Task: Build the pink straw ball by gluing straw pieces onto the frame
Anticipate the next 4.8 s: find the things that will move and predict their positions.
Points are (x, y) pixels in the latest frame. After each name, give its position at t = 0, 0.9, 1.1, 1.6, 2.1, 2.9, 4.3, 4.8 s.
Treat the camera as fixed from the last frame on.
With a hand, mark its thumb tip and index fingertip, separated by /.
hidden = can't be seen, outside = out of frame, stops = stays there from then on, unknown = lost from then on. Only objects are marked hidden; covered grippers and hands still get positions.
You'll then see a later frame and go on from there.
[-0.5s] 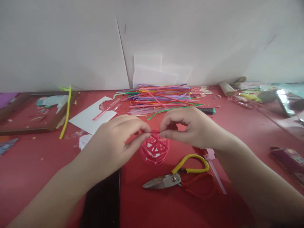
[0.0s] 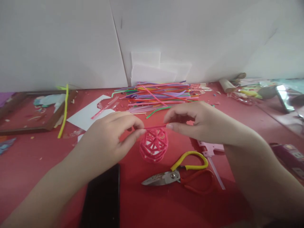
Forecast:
short pink straw piece: (155, 127) (156, 134) stops
left hand: (142, 129)/(139, 132) (143, 134)/(139, 137) (144, 135)/(139, 138) (146, 136)/(140, 141) (146, 136)/(140, 140) (147, 136)/(140, 140) (144, 131)/(137, 140) (147, 133)/(139, 141)
right hand: (169, 126)/(167, 128) (173, 133)/(172, 136) (172, 134)/(173, 137) (172, 135)/(174, 139) (173, 134)/(174, 138) (173, 135)/(175, 139) (164, 134)/(181, 134) (165, 134)/(179, 137)

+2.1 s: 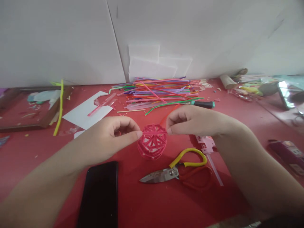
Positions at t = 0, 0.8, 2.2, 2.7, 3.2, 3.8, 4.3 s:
right hand: (172, 131)/(173, 135) (171, 132)/(173, 136) (162, 131)/(180, 131) (163, 131)/(177, 134) (163, 131)/(178, 133) (164, 132)/(179, 134) (162, 130)/(176, 135)

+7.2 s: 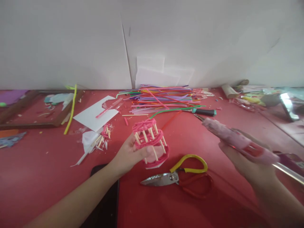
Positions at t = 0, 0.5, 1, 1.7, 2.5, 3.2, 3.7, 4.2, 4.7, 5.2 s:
pink straw ball frame: (151, 144) (153, 152) (154, 155) (155, 155) (152, 144) (153, 144) (152, 144) (153, 144) (153, 145) (151, 136)
pink hot glue gun: hidden (206, 153) (212, 153) (212, 151) (216, 156) (210, 155) (212, 155) (210, 155) (210, 155) (219, 149)
short pink straw piece: (144, 125) (151, 130) (154, 131) (155, 133) (152, 133) (152, 135) (153, 135) (153, 136) (153, 135) (152, 128)
left hand: (154, 146)/(151, 134) (157, 159)/(159, 146) (156, 164)/(160, 150) (158, 166)/(161, 150) (159, 160)/(157, 145) (161, 161)/(158, 142) (161, 160)/(158, 146) (161, 160)/(159, 140) (160, 159)/(158, 143) (145, 146)/(144, 126)

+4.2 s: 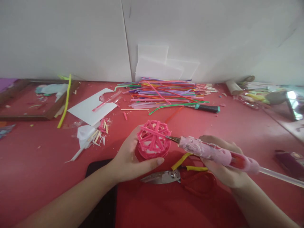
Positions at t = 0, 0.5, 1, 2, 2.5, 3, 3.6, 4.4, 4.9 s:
pink straw ball frame: (154, 141) (154, 141) (152, 131) (151, 138) (152, 138) (152, 136) (154, 142) stops
pink hot glue gun: (216, 153) (216, 153) (227, 148) hidden hidden (220, 138) (215, 148) (214, 148) hidden
short pink straw piece: (154, 132) (155, 131) (153, 124) (152, 131) (153, 133) (153, 130) (155, 126) stops
left hand: (163, 157)/(161, 136) (162, 156)/(159, 140) (146, 142)/(145, 121) (146, 132)/(147, 121) (161, 154)/(141, 128) (163, 152)/(150, 125) (164, 159)/(159, 132) stops
right hand: (199, 159)/(194, 152) (199, 157)/(194, 151) (202, 148)/(199, 145) unknown

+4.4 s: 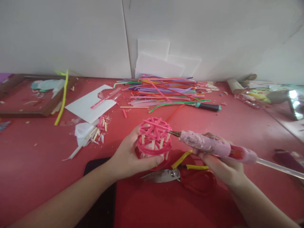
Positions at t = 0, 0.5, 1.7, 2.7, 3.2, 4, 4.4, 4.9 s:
pink straw ball frame: (154, 141) (153, 140) (155, 139) (154, 138) (155, 142) (158, 152) (159, 153) (160, 155)
pink hot glue gun: (216, 147) hidden (215, 152) (227, 150) (233, 149) stops
short pink straw piece: (156, 125) (155, 124) (157, 129) (156, 136) (158, 141) hidden hidden hidden
left hand: (165, 158)/(160, 129) (165, 157)/(159, 128) (162, 156)/(158, 127) (159, 152)/(152, 124) (152, 154)/(158, 127) (153, 162)/(164, 136) (156, 163)/(165, 138) (157, 164)/(167, 138)

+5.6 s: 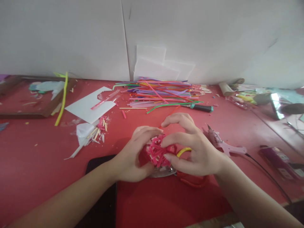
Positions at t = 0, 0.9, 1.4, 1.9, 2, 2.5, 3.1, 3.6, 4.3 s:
pink straw ball frame: (160, 151) (153, 137) (154, 139) (155, 138) (156, 137) (159, 139) (157, 140) (156, 139) (151, 138)
left hand: (157, 161)/(165, 135) (150, 151)/(152, 121) (161, 154)/(156, 127) (159, 153)/(152, 121) (159, 154)/(150, 118) (156, 147)/(157, 140) (157, 154)/(148, 124) (161, 154)/(154, 124) (157, 146)/(149, 121)
right hand: (167, 153)/(163, 149) (163, 143)/(163, 136) (162, 146)/(162, 141) (165, 144)/(165, 147) (168, 143)/(167, 146) (176, 150)/(165, 131) (178, 147)/(167, 129) (163, 155)/(168, 130) (188, 127)/(187, 124)

